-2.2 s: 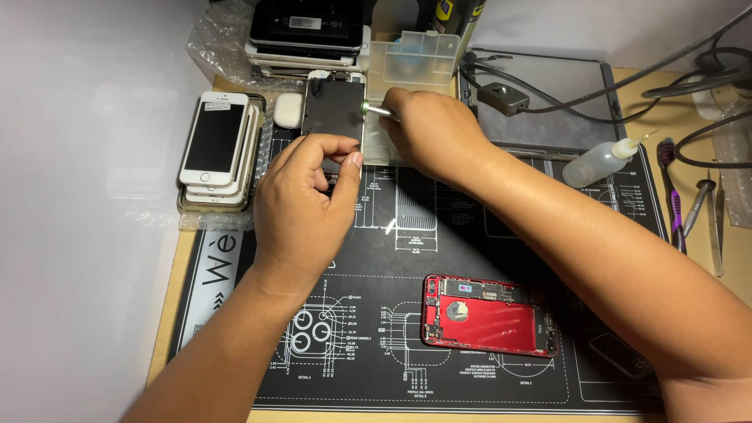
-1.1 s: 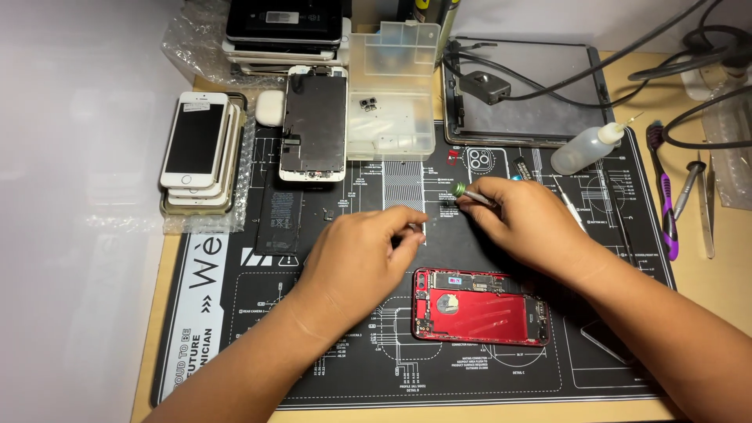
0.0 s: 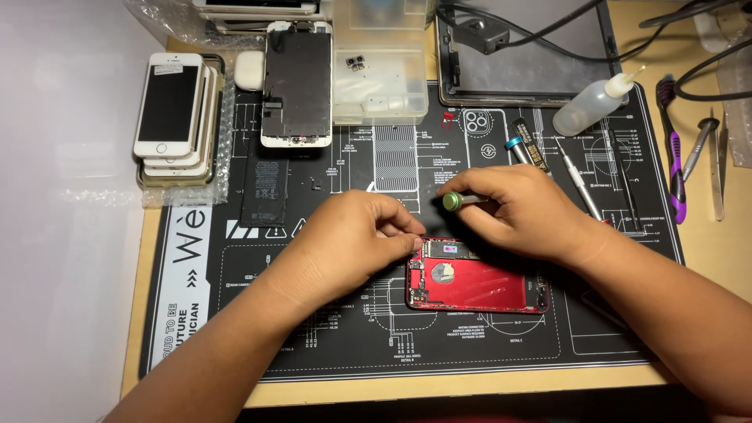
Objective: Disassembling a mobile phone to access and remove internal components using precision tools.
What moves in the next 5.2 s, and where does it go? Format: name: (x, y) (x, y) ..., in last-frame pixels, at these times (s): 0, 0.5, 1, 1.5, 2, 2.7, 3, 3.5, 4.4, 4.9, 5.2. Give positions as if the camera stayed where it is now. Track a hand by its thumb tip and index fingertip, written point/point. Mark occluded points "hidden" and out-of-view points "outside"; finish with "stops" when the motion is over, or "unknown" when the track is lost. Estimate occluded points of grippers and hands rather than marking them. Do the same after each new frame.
green-capped precision screwdriver: (468, 200) (458, 223) (460, 225) (500, 168) (507, 165) (515, 170) (515, 172) (515, 170) (513, 166) (524, 140) (530, 136)
small dual camera module: (355, 62) (355, 62) (355, 62) (355, 62) (355, 62) (355, 62) (355, 62) (355, 62) (352, 67) (413, 84) (474, 131)
left hand: (413, 244)/(416, 238) (409, 247)/(409, 243) (404, 243)/(401, 244) (381, 264)/(373, 267) (353, 160)/(348, 174) (330, 65)/(336, 48) (308, 57)/(328, 58) (316, 60)/(327, 59) (320, 66)/(323, 63) (391, 98)/(390, 96) (457, 143)/(452, 137)
right hand: (455, 203)/(441, 194) (441, 219)/(436, 216) (440, 221)/(433, 218) (479, 160)/(469, 157) (494, 161)/(476, 156) (495, 160)/(485, 157) (492, 157)/(484, 156) (498, 157)/(487, 158) (497, 157)/(486, 157) (482, 144)/(473, 143) (479, 143)/(474, 141)

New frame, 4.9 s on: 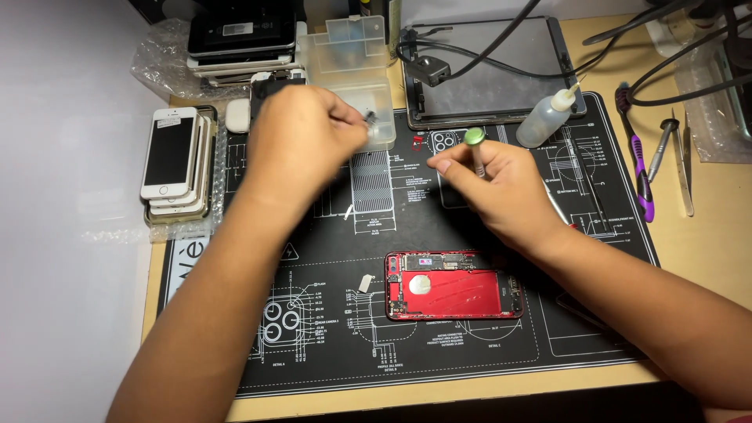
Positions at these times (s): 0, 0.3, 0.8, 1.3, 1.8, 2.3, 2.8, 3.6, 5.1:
green-capped precision screwdriver: (477, 157) (480, 153) (447, 204) (412, 291) (409, 294) (431, 263) (426, 267) (428, 255) (423, 260)
small dual camera module: (370, 118) (426, 154) (408, 206) (390, 261) (391, 262) (391, 261) stops
left hand: (355, 130)/(355, 129) (413, 166)/(410, 160) (373, 194)/(374, 187) (376, 256)/(381, 247) (383, 272)/(386, 258) (387, 275)/(382, 252) (387, 274)/(381, 253) (383, 264)/(382, 257) (385, 261)/(381, 258)
right hand: (440, 164)/(433, 163) (436, 164)/(433, 162) (434, 217)/(417, 207) (408, 262)/(419, 265) (408, 272)/(413, 267) (422, 264)/(417, 254) (414, 270)/(415, 259) (414, 259)/(415, 254) (415, 268)/(410, 260)

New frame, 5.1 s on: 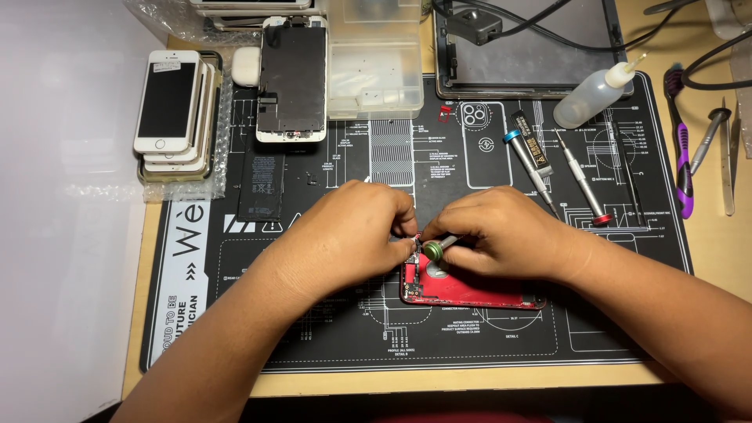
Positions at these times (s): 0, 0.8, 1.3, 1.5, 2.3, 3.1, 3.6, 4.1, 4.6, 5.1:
green-capped precision screwdriver: (447, 243) (444, 243) (445, 250) (443, 248) (454, 202) (493, 166) (508, 167) stops
red opened phone housing: (471, 274) (471, 274) (471, 274) (471, 274) (471, 274) (471, 274) (466, 270) (464, 275) (457, 221) (444, 250)
small dual camera module: (417, 241) (414, 243) (411, 238) (415, 241) (411, 242) hidden hidden hidden (434, 168) (444, 179)
left hand: (405, 242)/(400, 237) (407, 247)/(401, 238) (407, 246)/(400, 234) (405, 240)/(398, 234) (405, 243)/(402, 235) (400, 236)/(404, 240) (408, 224)/(395, 242) (423, 220)/(404, 239) (434, 186)/(447, 145) (432, 188)/(455, 158)
right hand: (434, 251)/(430, 242) (437, 251)/(431, 242) (433, 252)/(435, 245) (431, 251)/(432, 245) (451, 221)/(451, 212) (493, 180)/(508, 166) (456, 317)/(462, 237) (454, 316)/(464, 253) (423, 250)/(454, 199) (454, 196)/(447, 217)

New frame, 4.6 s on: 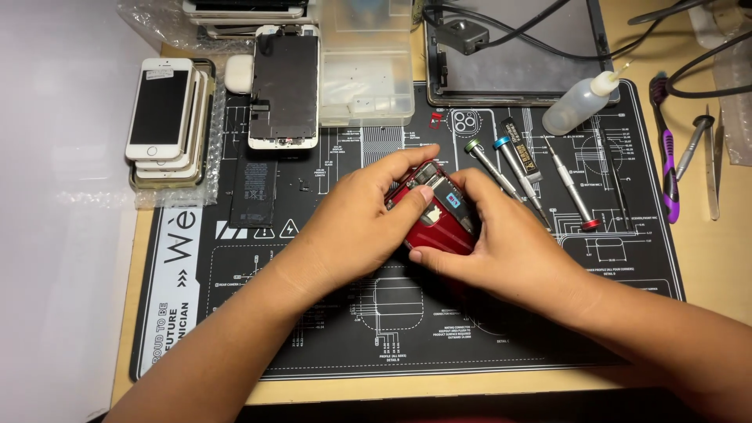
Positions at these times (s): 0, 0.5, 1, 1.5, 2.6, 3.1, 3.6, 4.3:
red opened phone housing: (447, 228) (435, 256) (441, 254) (443, 249) (436, 244) (438, 247) (438, 243) (446, 253)
small dual camera module: (424, 175) (434, 186) (445, 188) (454, 182) (459, 179) (465, 182) (459, 181) (473, 187)
left hand: (424, 193)/(437, 152) (422, 195)/(445, 165) (434, 202)/(441, 167) (441, 191)/(446, 176) (437, 187)/(452, 178) (446, 194)/(454, 182) (442, 187)/(448, 182) (455, 198)/(463, 186)
right hand: (414, 257)/(444, 205) (444, 203)/(438, 224) (450, 193)/(429, 213) (456, 189)/(456, 216) (457, 189)/(435, 199) (462, 192)/(449, 212) (465, 192)/(437, 199) (471, 195)/(476, 227)

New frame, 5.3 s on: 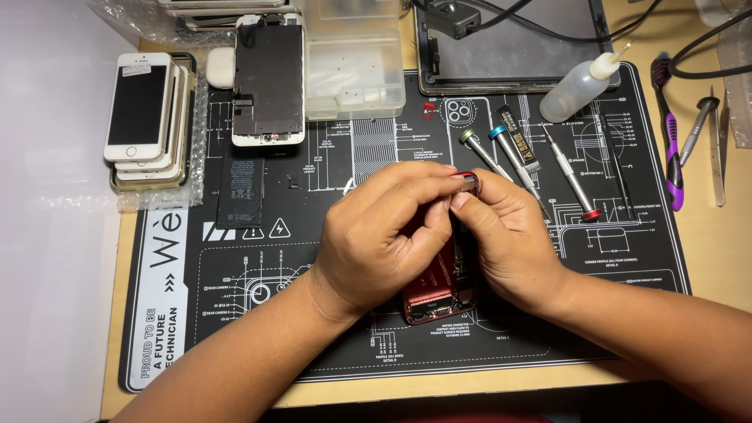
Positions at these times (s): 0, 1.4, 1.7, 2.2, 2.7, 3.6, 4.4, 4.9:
small dual camera module: (468, 182) (460, 176) (454, 175) (461, 178) (458, 173) (457, 174) (454, 182) (448, 183)
left hand: (442, 196)/(458, 182) (437, 191)/(449, 176) (431, 184)/(443, 174) (433, 194)/(449, 181) (427, 189)/(447, 171) (431, 188)/(449, 175) (436, 187)/(445, 169) (440, 185)/(446, 176)
right hand: (456, 194)/(456, 218) (461, 184)/(473, 220) (453, 184)/(433, 201) (453, 190)/(429, 192) (453, 187)/(424, 182) (467, 176)/(452, 207) (464, 186)/(474, 224) (458, 190)/(458, 225)

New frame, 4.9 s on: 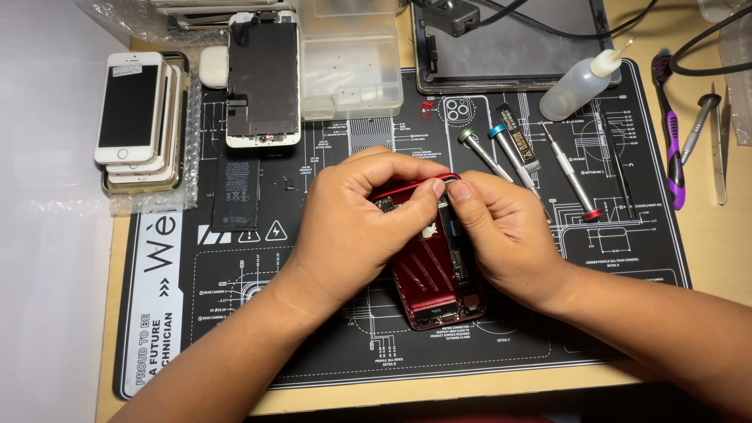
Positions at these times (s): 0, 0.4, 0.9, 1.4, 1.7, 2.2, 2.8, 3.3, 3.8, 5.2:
red opened phone housing: (430, 253) (419, 245) (419, 251) (420, 250) (419, 255) (429, 266) (429, 270) (429, 270) (430, 272) (451, 258)
small dual camera module: (448, 184) (428, 174) hidden hidden hidden hidden hidden hidden hidden (403, 225)
left hand: (439, 187)/(445, 177) (419, 171)/(426, 165) (417, 176)/(422, 180) (414, 171)/(417, 182) (410, 177)/(414, 188) (389, 203)/(409, 203) (383, 226)/(399, 217) (384, 231)/(396, 226) (387, 229)/(397, 226) (349, 248)/(351, 250)
right hand: (457, 191)/(458, 226) (446, 196)/(439, 225) (432, 208)/(462, 241) (425, 216)/(437, 238) (419, 223)/(421, 237) (413, 241)/(441, 255) (411, 245)/(423, 261) (411, 247)/(424, 263) (409, 246)/(432, 264) (451, 222)/(446, 235)

